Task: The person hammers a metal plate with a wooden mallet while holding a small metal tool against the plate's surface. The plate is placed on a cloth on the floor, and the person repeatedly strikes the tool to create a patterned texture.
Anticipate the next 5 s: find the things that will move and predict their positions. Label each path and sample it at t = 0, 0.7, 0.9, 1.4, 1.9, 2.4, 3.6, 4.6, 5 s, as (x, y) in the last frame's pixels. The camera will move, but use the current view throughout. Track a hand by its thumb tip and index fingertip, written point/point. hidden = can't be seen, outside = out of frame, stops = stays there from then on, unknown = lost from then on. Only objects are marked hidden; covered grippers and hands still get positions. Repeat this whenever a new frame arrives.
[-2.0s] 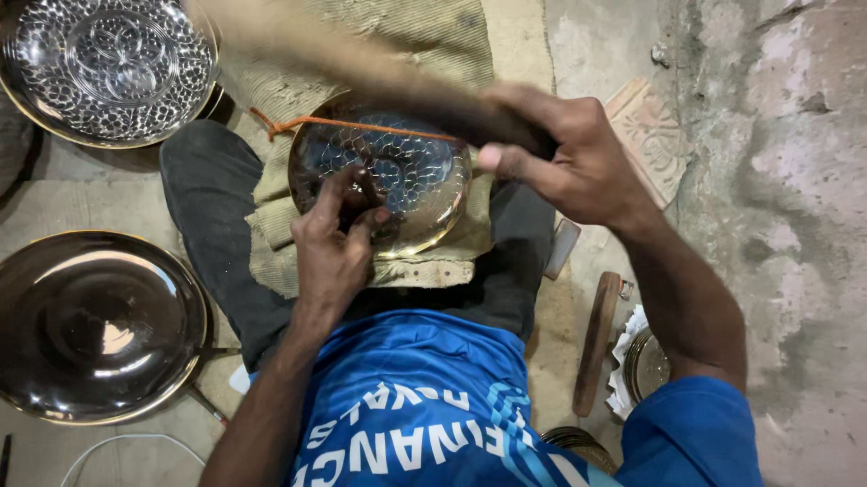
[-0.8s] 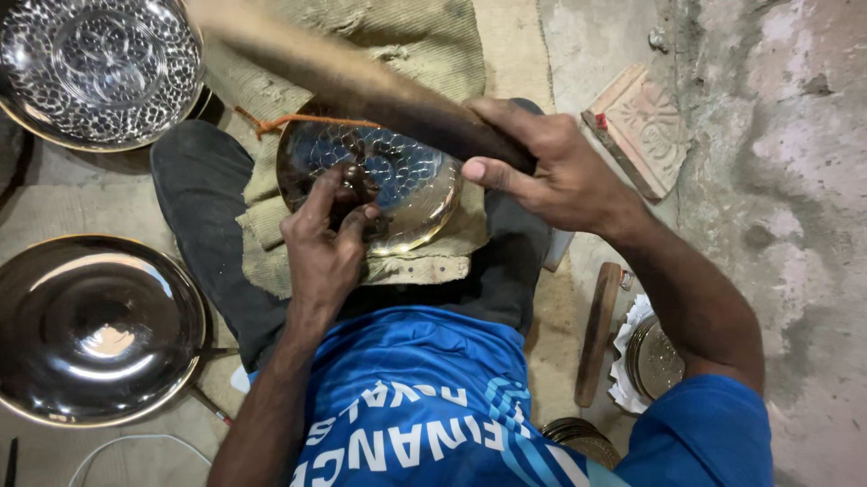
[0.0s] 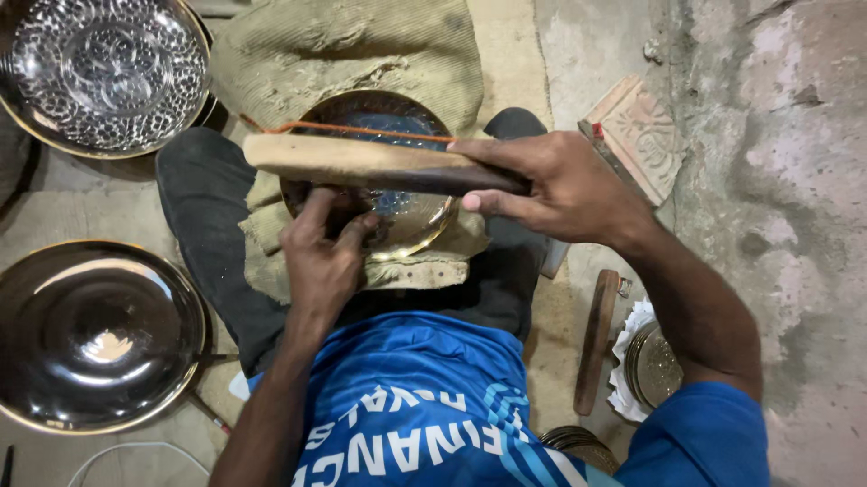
flat wooden mallet: (393, 168) (377, 160) (377, 169) (374, 147) (368, 120) (434, 123) (420, 153) (412, 159) (426, 125)
small metal punch tool: (347, 207) (338, 210) (338, 212) (336, 202) (339, 201) (396, 191) (386, 188) (378, 198) (363, 196)
left hand: (365, 215)/(358, 193) (363, 216)/(344, 185) (359, 216)/(343, 188) (360, 214)/(343, 184) (362, 217)/(353, 193) (390, 221)/(403, 166) (390, 215)/(393, 176) (387, 218)/(390, 189) (385, 213)/(379, 190)
right hand: (466, 209)/(453, 145) (453, 191)/(428, 130) (454, 193)/(431, 133) (460, 192)/(439, 134) (464, 204)/(442, 145) (490, 211)/(505, 152) (494, 214)/(489, 156) (490, 222)/(484, 163) (500, 214)/(502, 140)

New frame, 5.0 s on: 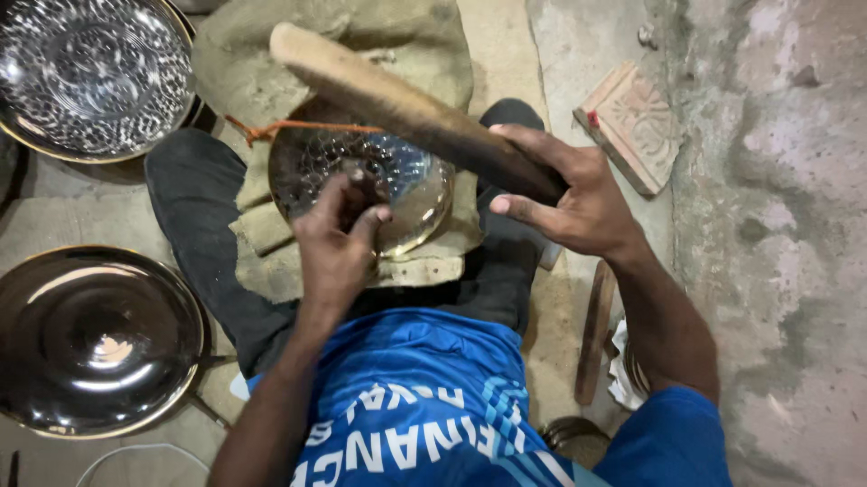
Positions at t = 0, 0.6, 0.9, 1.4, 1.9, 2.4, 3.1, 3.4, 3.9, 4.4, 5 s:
flat wooden mallet: (417, 119) (380, 126) (370, 126) (399, 164) (395, 158) (389, 147) (378, 122) (355, 77) (386, 155) (379, 159) (360, 110)
left hand: (380, 209)/(373, 186) (379, 208)/(366, 184) (375, 208)/(372, 196) (380, 208)/(370, 177) (376, 209)/(372, 183) (370, 202)/(366, 179) (374, 204)/(356, 170) (375, 206)/(361, 170) (370, 208)/(369, 184) (377, 205)/(367, 177) (364, 207)/(364, 175)
right hand: (495, 207)/(495, 132) (471, 177)/(452, 109) (468, 194)/(446, 132) (477, 199)/(457, 136) (475, 197)/(454, 140) (481, 192)/(464, 131) (449, 124)/(438, 85) (472, 129)/(450, 95) (483, 140)/(459, 107) (485, 153)/(460, 119) (474, 159)/(455, 125)

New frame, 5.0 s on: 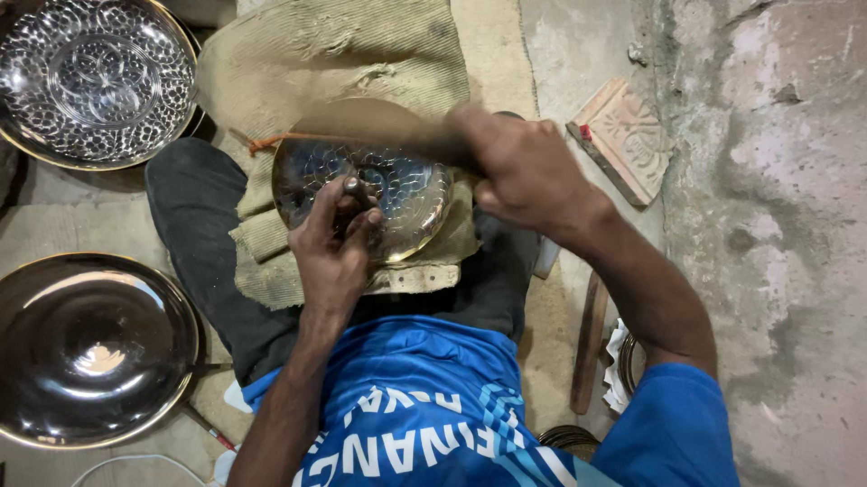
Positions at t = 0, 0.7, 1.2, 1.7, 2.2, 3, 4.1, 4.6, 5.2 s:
flat wooden mallet: (359, 122) (415, 140) (438, 83) (387, 167) (390, 169) (387, 163) (391, 161) (429, 144) (382, 146)
small metal punch tool: (351, 199) (367, 191) (370, 188) (359, 201) (359, 203) (359, 205) (329, 202) (297, 144) (352, 187)
left hand: (362, 216)/(362, 185) (362, 208)/(369, 171) (365, 208)/(370, 171) (363, 210)/(374, 173) (364, 210)/(373, 184) (359, 214)/(378, 174) (347, 200)/(337, 169) (326, 171)/(299, 121) (349, 201)/(361, 170)
right hand: (470, 170)/(452, 137) (488, 183)/(485, 129) (494, 166)/(474, 135) (481, 176)/(470, 140) (496, 176)/(468, 139) (485, 181)/(463, 137) (483, 185)/(466, 142) (437, 211)/(456, 176) (457, 233)/(467, 165)

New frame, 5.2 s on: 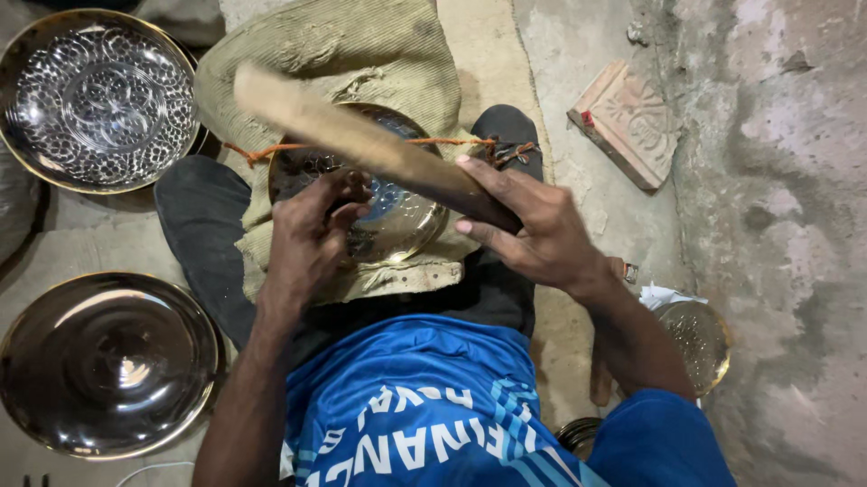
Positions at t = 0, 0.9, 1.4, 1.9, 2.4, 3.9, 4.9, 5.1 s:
flat wooden mallet: (379, 149) (357, 132) (367, 155) (382, 162) (379, 159) (307, 149) (366, 187) (339, 135)
small metal punch tool: (355, 191) (358, 186) (351, 195) (352, 196) (346, 192) (327, 212) (335, 227) (340, 209)
left hand: (354, 205)/(362, 174) (361, 206)/(360, 181) (353, 208)/(365, 182) (347, 208)/(367, 179) (355, 201)/(359, 177) (347, 222)/(343, 199) (347, 228)/(352, 199) (349, 227)/(352, 202)
right hand: (461, 230)/(466, 161) (461, 222)/(460, 155) (464, 223)/(463, 161) (465, 219)/(461, 155) (461, 217)/(460, 150) (435, 226)/(428, 159) (452, 229)/(448, 168) (453, 226)/(448, 169)

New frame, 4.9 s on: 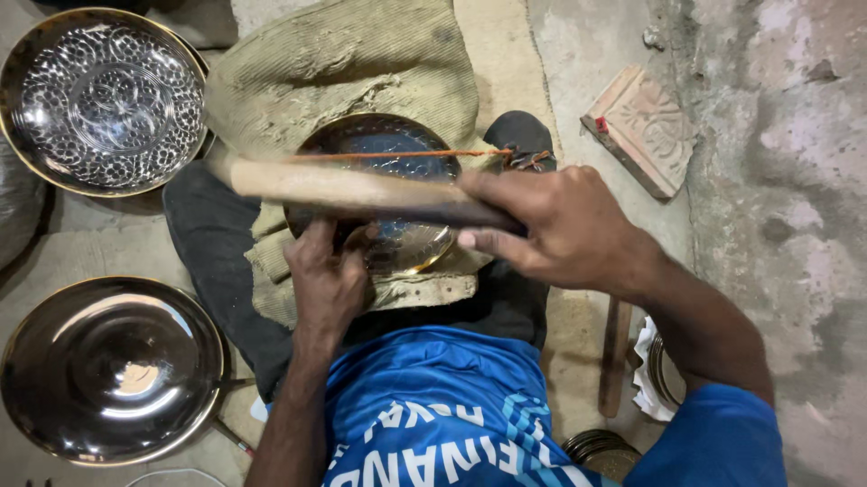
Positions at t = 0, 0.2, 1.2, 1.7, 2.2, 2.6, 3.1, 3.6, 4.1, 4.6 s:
flat wooden mallet: (377, 195) (350, 142) (534, 149) (495, 243) (483, 230) (480, 236) (534, 264) (490, 241) (526, 271) (517, 234)
small metal punch tool: (343, 233) (348, 215) (383, 211) (427, 218) (430, 215) (429, 215) (433, 219) (434, 222) (428, 227) (432, 215)
left hand: (355, 234)/(361, 205) (358, 232)/(361, 208) (394, 223)/(403, 184) (390, 218)/(436, 212) (400, 225)/(428, 211) (396, 229)/(439, 204) (402, 230)/(442, 211) (405, 235)/(440, 216) (401, 241)/(424, 232) (401, 228)/(435, 212)
right hand: (465, 240)/(461, 177) (465, 236)/(461, 177) (516, 270)/(517, 238) (485, 312)/(487, 301) (483, 307)/(492, 300) (481, 313)/(485, 297) (484, 313)/(488, 296) (473, 316)/(477, 299) (476, 313)/(485, 291) (499, 307)/(497, 290)

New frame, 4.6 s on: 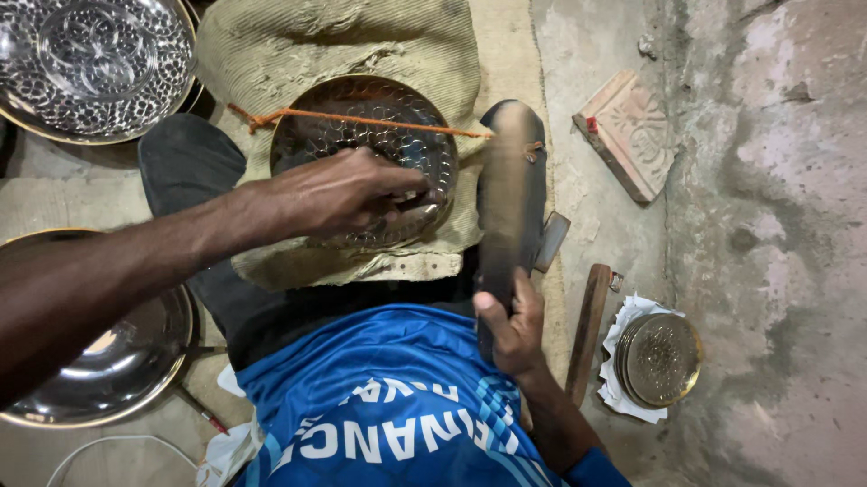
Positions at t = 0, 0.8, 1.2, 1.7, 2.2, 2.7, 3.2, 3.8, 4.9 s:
flat wooden mallet: (503, 223) (508, 228) (460, 215) (510, 229) (464, 224) (492, 217) (459, 212) (431, 153) (415, 161)
small metal punch tool: (420, 198) (418, 199) (409, 194) (418, 201) (415, 204) (406, 195) (399, 206) (380, 185) (374, 191)
left hand: (388, 208)/(423, 194) (384, 212)/(428, 187) (378, 211)/(426, 186) (379, 217)/(432, 187) (384, 219)/(434, 195) (366, 218)/(423, 184) (378, 225)/(415, 201) (384, 208)/(382, 177) (351, 207)/(380, 160)
right hand: (479, 293)/(478, 278) (478, 289)/(478, 277) (475, 291)/(488, 263) (471, 295)/(481, 271) (466, 300)/(475, 283) (482, 295)/(488, 268) (497, 273)/(501, 251) (499, 199)/(502, 144) (495, 204)/(496, 166)

